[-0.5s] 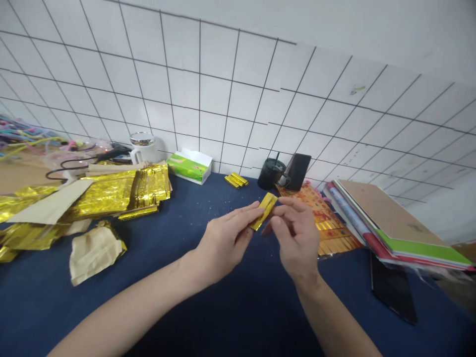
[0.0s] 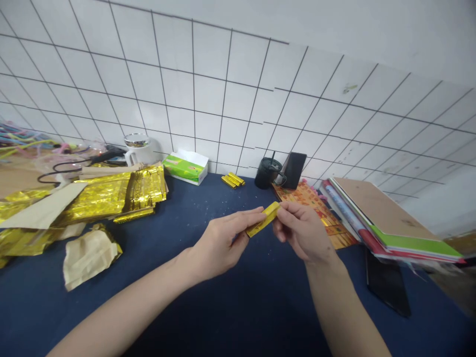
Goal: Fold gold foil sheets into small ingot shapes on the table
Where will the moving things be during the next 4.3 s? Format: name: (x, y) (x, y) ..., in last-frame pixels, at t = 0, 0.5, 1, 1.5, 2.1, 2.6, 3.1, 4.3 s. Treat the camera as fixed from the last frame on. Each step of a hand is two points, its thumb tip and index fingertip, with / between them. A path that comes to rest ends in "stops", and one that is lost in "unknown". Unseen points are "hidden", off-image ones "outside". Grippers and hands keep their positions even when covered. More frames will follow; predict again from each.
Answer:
small folded gold foil bar: (263, 219) (257, 218) (257, 219) (257, 222) (251, 216) (249, 219) (254, 217) (254, 216)
left hand: (241, 232)/(267, 216) (253, 226)/(259, 207) (253, 227)/(263, 213) (251, 228)/(261, 218) (251, 223)/(255, 210) (253, 226)/(256, 210) (254, 228)/(254, 209) (254, 220)/(254, 210)
right hand: (276, 210)/(272, 218) (261, 214)/(262, 226) (259, 215)/(257, 223) (258, 218)/(256, 222) (259, 215)/(259, 223) (261, 217)/(259, 221) (268, 217)/(267, 221) (265, 224)/(261, 211)

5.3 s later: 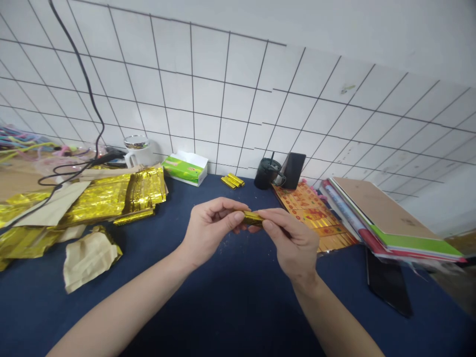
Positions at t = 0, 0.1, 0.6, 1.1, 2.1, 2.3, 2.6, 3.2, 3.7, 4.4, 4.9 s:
left hand: (247, 215)/(249, 210) (251, 219)/(251, 212) (246, 214)/(250, 215) (241, 205)/(241, 211) (240, 221)/(247, 215) (240, 218)/(245, 211) (237, 208)/(247, 207) (241, 204)/(243, 194) (241, 214)/(246, 211) (238, 204)/(241, 197) (240, 212)/(241, 205)
right hand: (265, 223)/(258, 215) (264, 223)/(257, 217) (264, 224)/(256, 218) (270, 222)/(262, 213) (271, 223)/(265, 224) (272, 219)/(262, 206) (263, 220)/(257, 209) stops

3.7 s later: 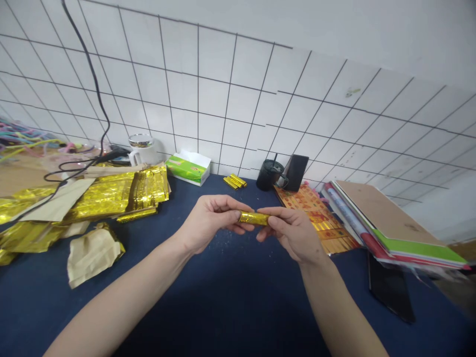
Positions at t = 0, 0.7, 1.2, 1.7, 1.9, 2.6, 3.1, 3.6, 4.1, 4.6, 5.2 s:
small folded gold foil bar: (254, 218) (252, 211) (251, 212) (246, 203) (249, 208) (248, 217) (248, 218) (248, 219) (245, 213) (245, 212) (257, 186)
left hand: (246, 215)/(250, 212) (243, 205)/(245, 198) (244, 213)/(246, 206) (240, 204)/(243, 194) (241, 210)/(245, 200) (243, 214)/(246, 208) (240, 208)/(243, 204) (240, 209)/(244, 206) (237, 205)/(239, 200) (242, 210)/(241, 205) (236, 213)/(235, 217)
right hand: (268, 219)/(259, 212) (263, 219)/(257, 211) (264, 225)/(260, 211) (261, 225)/(270, 198) (272, 217)/(269, 201) (267, 228)/(253, 217) (265, 227)/(251, 212) (264, 228)/(253, 212) (260, 224)/(251, 211) (257, 224)/(251, 210) (261, 190)/(261, 188)

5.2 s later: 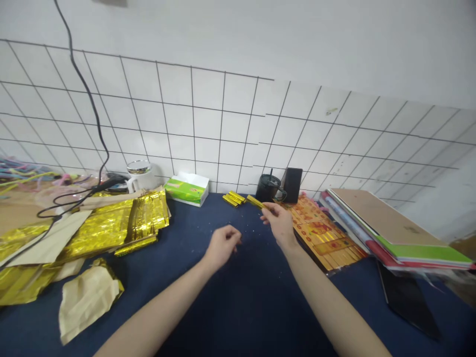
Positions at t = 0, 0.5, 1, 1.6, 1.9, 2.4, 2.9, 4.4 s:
small folded gold foil bar: (257, 203) (247, 195) (239, 196) stops
gold foil sheet with tan paper backing: (100, 226) (100, 226) (100, 226) (100, 226) (100, 231) (168, 208) (242, 276) (238, 280)
left hand: (239, 234)/(238, 239) (245, 249)/(246, 253) (245, 250)/(247, 253) (185, 209)/(184, 206) (135, 213)/(115, 209) (164, 195)/(166, 200) (220, 239)/(215, 237) (224, 320)/(223, 298)
right hand: (261, 207)/(261, 205) (249, 196)/(251, 194) (248, 198)/(248, 200) (233, 243)/(233, 251) (234, 243)/(233, 251) (235, 242)/(234, 249) (269, 235)/(265, 233) (262, 312)/(251, 301)

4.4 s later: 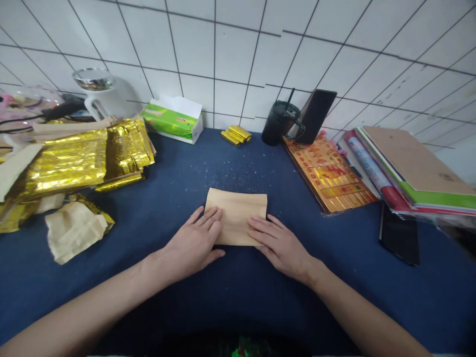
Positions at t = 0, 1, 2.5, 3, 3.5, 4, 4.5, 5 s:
gold foil sheet with tan paper backing: (236, 217) (236, 215) (222, 212) (223, 211) (223, 211) (220, 207) stops
left hand: (220, 248)/(220, 231) (217, 233)/(216, 242) (199, 222)/(205, 225) (199, 220)/(200, 222) (195, 221)/(206, 199) (194, 219)/(205, 204) (194, 219)/(199, 212) (198, 221)/(199, 210)
right hand: (258, 244)/(247, 235) (257, 242)/(250, 238) (241, 222)/(245, 230) (240, 223)/(246, 227) (238, 229)/(235, 223) (243, 219)/(242, 204) (247, 216)/(246, 218) (249, 217)/(248, 220)

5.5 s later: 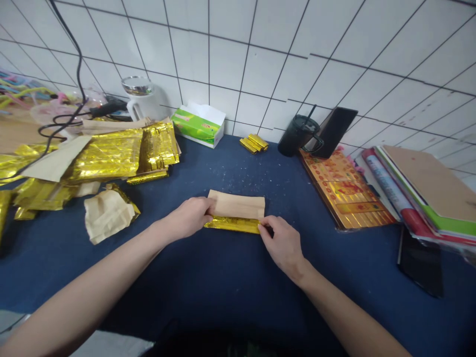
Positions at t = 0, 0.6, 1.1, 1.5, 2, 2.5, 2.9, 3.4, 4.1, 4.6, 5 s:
gold foil sheet with tan paper backing: (236, 211) (236, 211) (235, 209) (236, 205) (236, 204) (234, 208) (234, 206) (244, 202) (243, 204) (238, 207) (239, 206)
left hand: (208, 216)/(207, 219) (206, 217)/(211, 215) (218, 227)/(221, 209) (246, 275)/(240, 221) (236, 263)/(233, 219) (237, 280)/(234, 231) (232, 277)/(234, 232) (224, 225)/(222, 202) (233, 240)/(230, 202) (234, 275)/(231, 226) (234, 275)/(232, 229)
right hand: (264, 224)/(260, 228) (261, 232)/(246, 223) (243, 257)/(238, 227) (240, 257)/(239, 223) (256, 234)/(253, 211) (242, 236)/(243, 211) (251, 235)/(250, 206) (243, 250)/(253, 219) (238, 259)/(249, 223) (256, 221)/(261, 201) (233, 271)/(231, 230)

